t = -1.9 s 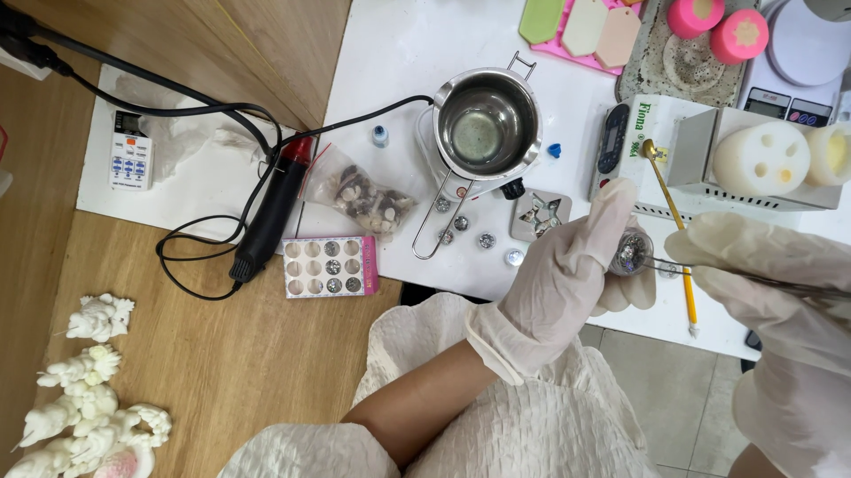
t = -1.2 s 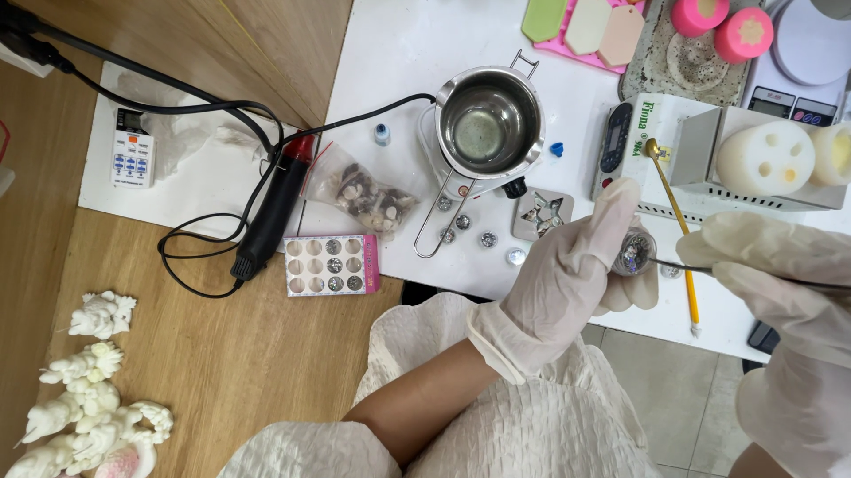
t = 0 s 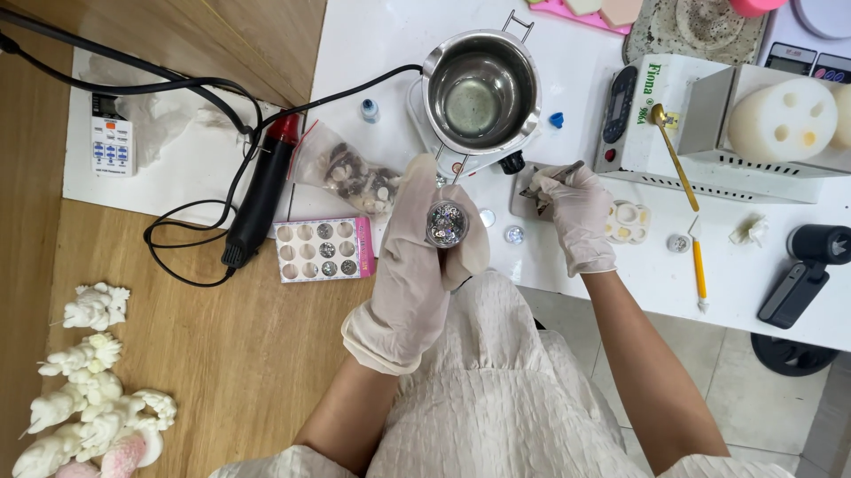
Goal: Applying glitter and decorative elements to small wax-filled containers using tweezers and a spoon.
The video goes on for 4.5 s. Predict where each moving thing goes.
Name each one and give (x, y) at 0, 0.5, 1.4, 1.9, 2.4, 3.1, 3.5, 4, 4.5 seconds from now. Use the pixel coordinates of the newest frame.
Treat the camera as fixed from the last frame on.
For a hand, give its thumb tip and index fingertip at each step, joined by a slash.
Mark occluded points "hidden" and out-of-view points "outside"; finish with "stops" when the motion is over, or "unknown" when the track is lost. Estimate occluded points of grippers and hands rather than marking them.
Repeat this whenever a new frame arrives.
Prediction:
small clear jar of silver glitter: (447, 223) (446, 221) (449, 223) (452, 223) (473, 190) (490, 184) (536, 207) (563, 266) (530, 285)
metal tweezers: (556, 178) (552, 185) (547, 183) (563, 204) (560, 214) (599, 229) (725, 292) (580, 251) (568, 229)
left hand: (416, 176)/(458, 190) (415, 167)/(461, 195) (421, 166)/(464, 214) (455, 198)/(465, 198) (454, 134)/(481, 199) (479, 136)/(499, 199) (534, 153)/(544, 231) (574, 230)/(571, 301) (573, 290)/(555, 292)
right hand: (540, 177)/(542, 177) (532, 190)/(539, 185) (522, 193)/(530, 189) (573, 217)/(574, 213) (563, 226)/(569, 211) (601, 249)/(612, 241) (746, 271)/(722, 267) (570, 250)/(587, 236) (565, 231)/(578, 229)

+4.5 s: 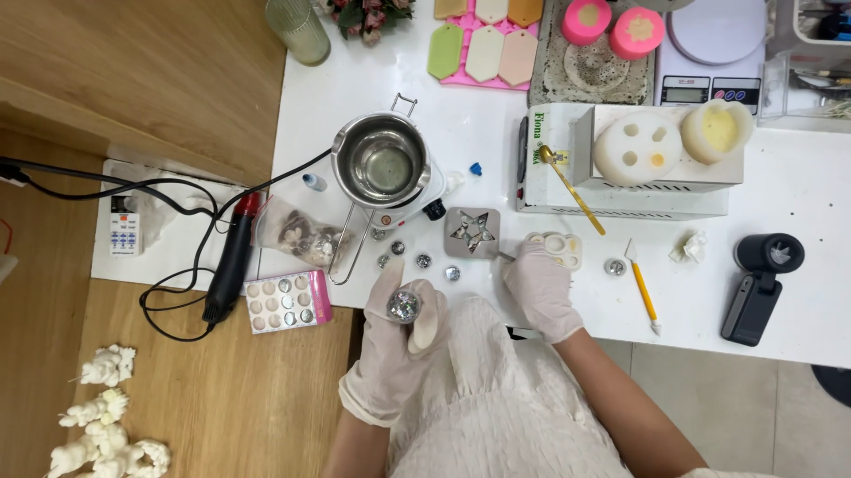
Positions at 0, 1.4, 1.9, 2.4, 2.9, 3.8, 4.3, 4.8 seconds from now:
small clear jar of silver glitter: (403, 305) (569, 330) (579, 315) (589, 316) (604, 317) (580, 310) (590, 316) (595, 275)
metal tweezers: (511, 259) (590, 337) (610, 338) (608, 336) (637, 330) (608, 322) (609, 336) (597, 280)
small clear jar lid: hidden (569, 326) (580, 311) (590, 312) (606, 313) (580, 307) (590, 313) (595, 272)
left hand: (441, 307)/(426, 310) (567, 315)/(583, 305) (557, 290)/(576, 281) (564, 281)/(591, 334) (572, 264)/(600, 332) (570, 279)/(590, 306) (566, 276)/(603, 319) (476, 276)/(487, 291)
right hand: (507, 260)/(521, 258) (531, 353)/(583, 330) (574, 348)/(611, 314) (574, 334)/(597, 302) (606, 325)/(596, 306) (565, 333)/(605, 304) (572, 323)/(592, 302) (581, 274)/(594, 271)

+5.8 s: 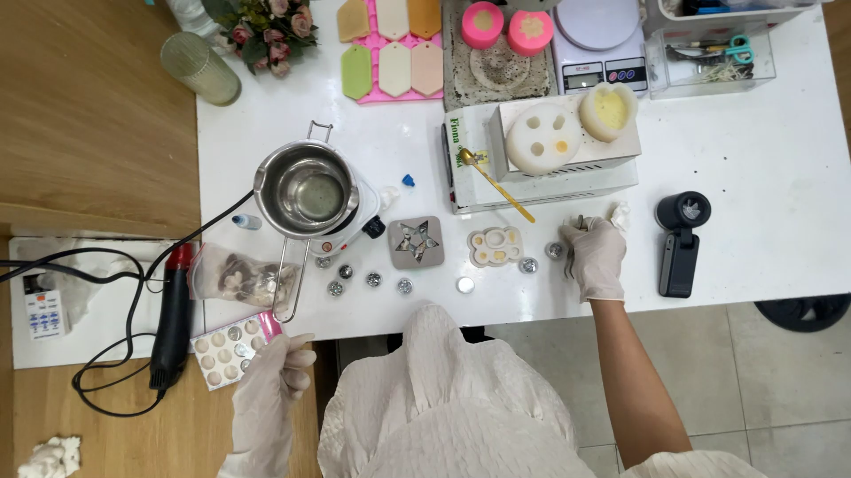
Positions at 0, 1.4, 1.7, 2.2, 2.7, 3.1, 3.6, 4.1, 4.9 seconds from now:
metal tweezers: (581, 226) hidden (507, 271) stops
long gold spoon: (497, 186) (487, 182) (410, 200) (288, 219) (306, 201) (298, 183) (313, 183) (320, 196) (321, 184)
steel melting pot with wire handle: (306, 190) (306, 190) (289, 188) (283, 192) (277, 176) (291, 182) (297, 182) stops
left hand: (278, 344)/(306, 340) (276, 289)/(263, 275) (285, 276)/(265, 263) (292, 256)/(310, 280) (286, 247)/(304, 272) (294, 253)/(308, 276) (298, 254)/(307, 265) (299, 253)/(308, 274) (302, 256)/(308, 267)
right hand: (561, 228)/(571, 228) (523, 197)/(518, 202) (467, 221)/(461, 222) (332, 198)/(340, 194) (347, 188)/(358, 193) (352, 184)/(364, 186) (370, 175)/(379, 178) (373, 183)/(384, 188) (370, 176)/(379, 172)

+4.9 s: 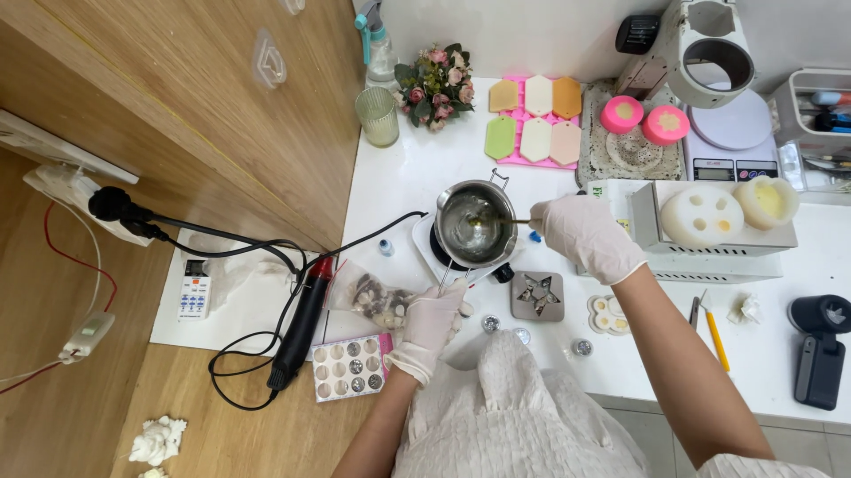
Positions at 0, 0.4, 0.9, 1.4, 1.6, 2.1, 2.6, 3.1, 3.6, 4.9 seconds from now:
long gold spoon: (505, 222) (504, 222) (489, 231) (493, 215) (499, 214) (493, 233) (501, 219) (504, 225) (499, 218) (504, 237)
right hand: (538, 225)/(543, 223) (535, 224)/(540, 222) (522, 228)/(519, 223) (532, 223)/(530, 219) (536, 219)/(536, 216) (531, 228)/(525, 223) (541, 222)/(540, 219) (540, 224)/(539, 223) (542, 219)/(532, 217) (544, 240)/(544, 242)

